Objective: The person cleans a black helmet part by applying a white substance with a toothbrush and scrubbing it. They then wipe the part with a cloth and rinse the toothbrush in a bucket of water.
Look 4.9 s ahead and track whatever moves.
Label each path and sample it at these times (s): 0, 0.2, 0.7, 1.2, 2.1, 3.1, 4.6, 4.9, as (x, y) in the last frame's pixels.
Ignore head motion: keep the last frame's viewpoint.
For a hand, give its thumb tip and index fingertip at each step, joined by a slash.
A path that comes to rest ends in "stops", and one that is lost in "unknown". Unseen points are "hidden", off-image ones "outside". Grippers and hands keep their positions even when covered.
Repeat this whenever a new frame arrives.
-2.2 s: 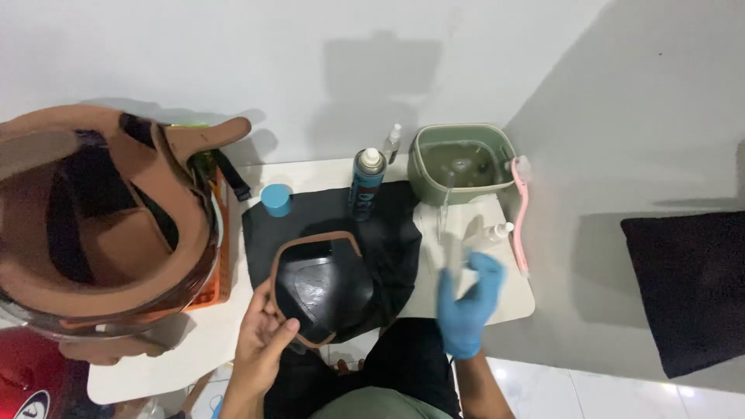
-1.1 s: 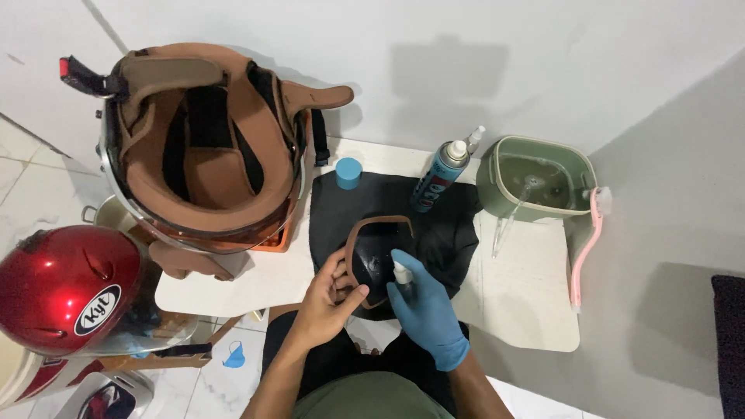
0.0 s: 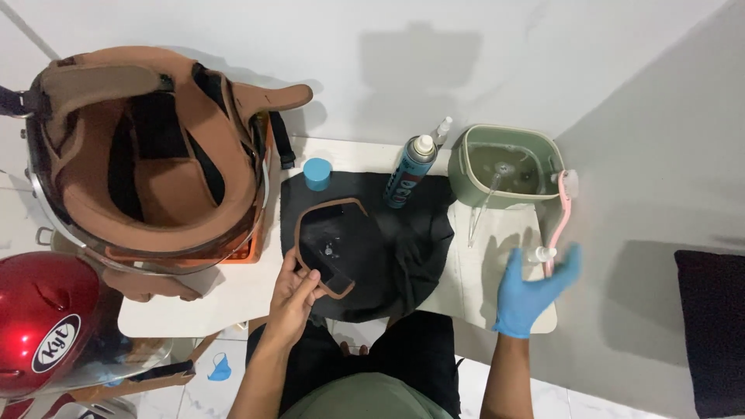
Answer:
black helmet pad with brown trim: (338, 247) (335, 243) (340, 252) (353, 260) (353, 261) (354, 269) (353, 261) (350, 261)
clear toothbrush: (483, 206) (483, 206) (462, 222) (379, 249) (357, 271) (367, 272) (362, 293) (387, 251)
left hand: (315, 268)/(311, 239) (313, 262)/(308, 237) (309, 265)/(306, 244) (323, 263)/(320, 255) (321, 262)/(324, 247) (326, 263)/(329, 251) (322, 259)/(324, 247) (317, 255)/(322, 242)
right hand: (513, 251)/(574, 247) (501, 254)/(541, 245) (467, 231)/(466, 228) (392, 258)/(389, 253) (366, 275)/(363, 268) (373, 275)/(370, 268) (374, 296)/(373, 290) (403, 262)/(400, 251)

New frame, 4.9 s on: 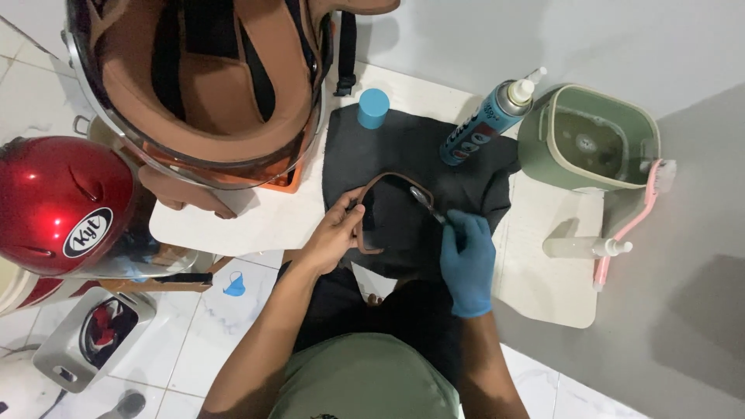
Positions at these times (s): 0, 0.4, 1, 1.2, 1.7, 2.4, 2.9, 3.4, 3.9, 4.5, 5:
black helmet pad with brown trim: (393, 214) (391, 214) (397, 213) (396, 214) (388, 213) (376, 212) (362, 219) (377, 216) stops
clear toothbrush: (435, 212) (446, 228) stops
helmet with brown lining: (200, 68) (200, 68) (200, 68) (200, 68) (200, 68) (200, 68) (200, 68) (212, 56) (223, 57) (188, 18) (214, 16)
left hand: (362, 200)/(366, 188) (361, 200)/(365, 188) (362, 205)/(363, 193) (371, 227)/(357, 190) (381, 249)/(383, 247) (368, 256)/(365, 244) (217, 208)/(195, 137) (207, 185)/(213, 136) (193, 174)/(210, 132) (160, 161)/(173, 115) (162, 151)/(181, 107)
right hand: (450, 228)/(450, 215) (392, 251)/(390, 238) (399, 251)/(401, 248) (411, 246)/(408, 244) (400, 249)/(397, 246) (380, 246)/(380, 246) (373, 245)/(366, 232) (311, 222)/(309, 198) (305, 220)/(308, 194) (288, 175)/(278, 157) (278, 144)/(284, 144)

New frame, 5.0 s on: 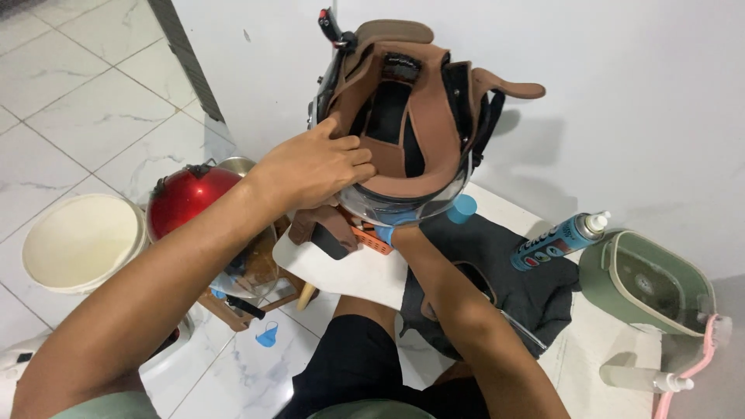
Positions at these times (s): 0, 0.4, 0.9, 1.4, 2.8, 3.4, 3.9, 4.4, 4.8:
helmet with brown lining: (398, 128) (383, 124) (376, 124) (389, 146) (383, 158) stops
black thread snips: hidden hidden hidden (485, 287) (510, 323) (496, 329) (497, 321) (459, 330) (456, 331)
left hand: (332, 196)/(357, 173) (325, 195)/(352, 168) (319, 193)/(348, 162) (336, 186)/(357, 185) (312, 237)/(294, 194) (440, 322)/(439, 311) (433, 317)/(433, 317) stops
right hand: (369, 217)/(372, 218) (370, 219)/(376, 215) (395, 230)/(395, 233) (505, 303)/(494, 291) (488, 332)/(498, 317) (468, 333)/(472, 332) (485, 337)/(475, 324) (441, 346)/(450, 328) (439, 341)/(445, 328)

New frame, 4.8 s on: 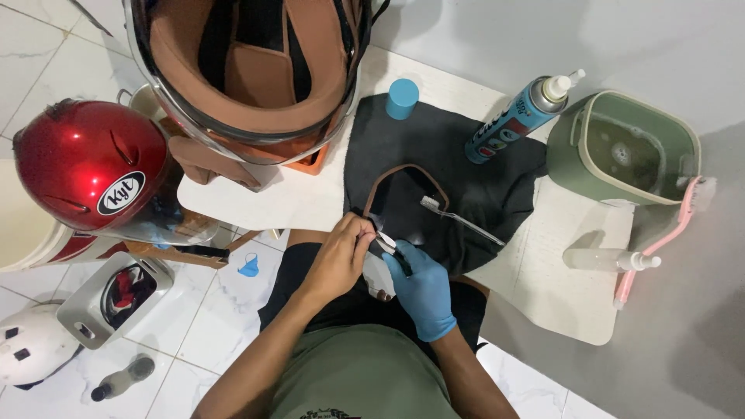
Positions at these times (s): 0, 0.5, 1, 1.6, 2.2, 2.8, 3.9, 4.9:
black helmet pad with brown trim: (405, 203) (405, 203) (405, 203) (414, 203) (366, 242) (290, 268) (354, 204) (396, 180)
black thread snips: (392, 250) (396, 253) (440, 252) (457, 221) (437, 273) (331, 197) (312, 186) (312, 186)
blue aerosol can: (514, 122) (514, 122) (514, 122) (514, 122) (514, 122) (514, 122) (514, 122) (447, 221)
left hand: (372, 234)/(371, 240) (365, 249)/(365, 254) (350, 248)/(353, 237) (370, 209)/(377, 185) (336, 241)/(344, 198) (253, 263)/(264, 218) (318, 202)/(332, 159) (370, 175)/(371, 144)
right hand: (388, 257)/(394, 242) (392, 264)/(396, 253) (428, 257)/(440, 236) (439, 220)/(451, 203) (412, 276)/(406, 246) (319, 206)/(313, 209) (498, 198)/(578, 169) (419, 212)/(446, 171)

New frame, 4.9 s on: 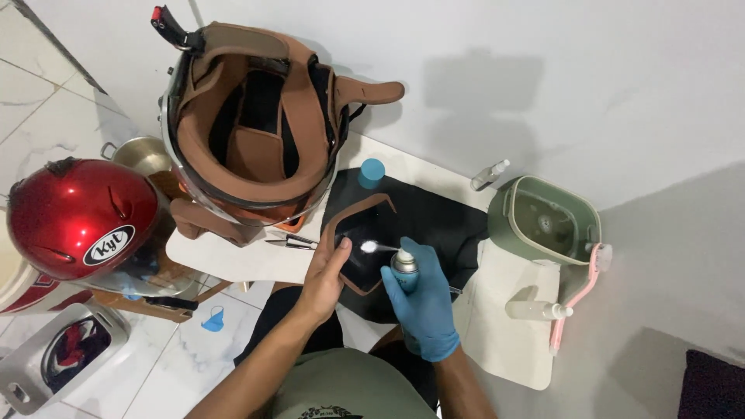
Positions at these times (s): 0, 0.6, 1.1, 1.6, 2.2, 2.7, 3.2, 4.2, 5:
black helmet pad with brown trim: (363, 243) (362, 250) (359, 251) (365, 245) (383, 263) (380, 265) (379, 267) (391, 271) (389, 271)
clear toothbrush: (423, 281) (423, 281) (423, 281) (432, 268) (409, 281) (421, 274) (429, 269) (426, 261) (400, 278)
blue aerosol can: (405, 277) (462, 203) stops
left hand: (342, 239)/(344, 213) (341, 242)/(353, 230) (338, 242)/(355, 236) (342, 231)/(364, 224) (360, 249)/(382, 242) (348, 243)/(372, 236) (341, 237)/(371, 231) (361, 257)/(385, 240) (360, 268)/(368, 248)
right hand: (382, 270)/(403, 237) (464, 178)/(504, 160) (457, 207)/(521, 183) (442, 281)/(440, 274) (422, 292)/(413, 286) (435, 291)/(429, 285) (441, 289)/(439, 279) (435, 280)/(433, 269) (411, 292)/(405, 282)

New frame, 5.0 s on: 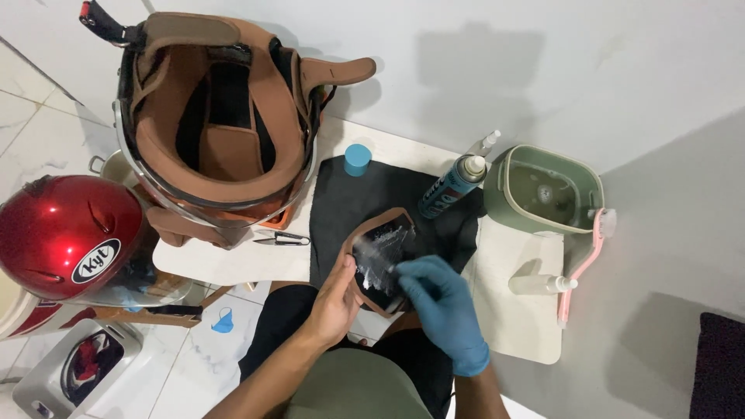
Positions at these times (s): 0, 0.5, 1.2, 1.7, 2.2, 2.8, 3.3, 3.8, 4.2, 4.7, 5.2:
black helmet pad with brown trim: (382, 260) (371, 252) (362, 244) (356, 238) (354, 241) (359, 249) (380, 271) (376, 278) (384, 290) (383, 284) (370, 269)
clear toothbrush: (390, 267) (385, 282) (377, 283) (404, 267) (420, 269) (389, 299) (381, 290) (390, 294) (394, 271) (407, 260) (424, 253)
left hand: (349, 260)/(357, 238) (338, 255)/(365, 245) (327, 249)/(361, 228) (315, 246)/(343, 220) (305, 246)/(334, 216) (325, 246)/(342, 221) (337, 245)/(341, 247) (338, 238)/(371, 246) (353, 249)/(378, 257) (346, 249)/(353, 248) (325, 236)/(353, 233)
right hand: (403, 279)/(395, 271) (403, 293)/(392, 288) (396, 295)/(389, 295) (421, 285)/(414, 276) (436, 285)/(424, 277) (408, 311)/(398, 304) (397, 299)/(392, 293) (406, 297)/(398, 298) (412, 283)/(407, 284) (425, 275)/(420, 269) (439, 270)/(438, 263)

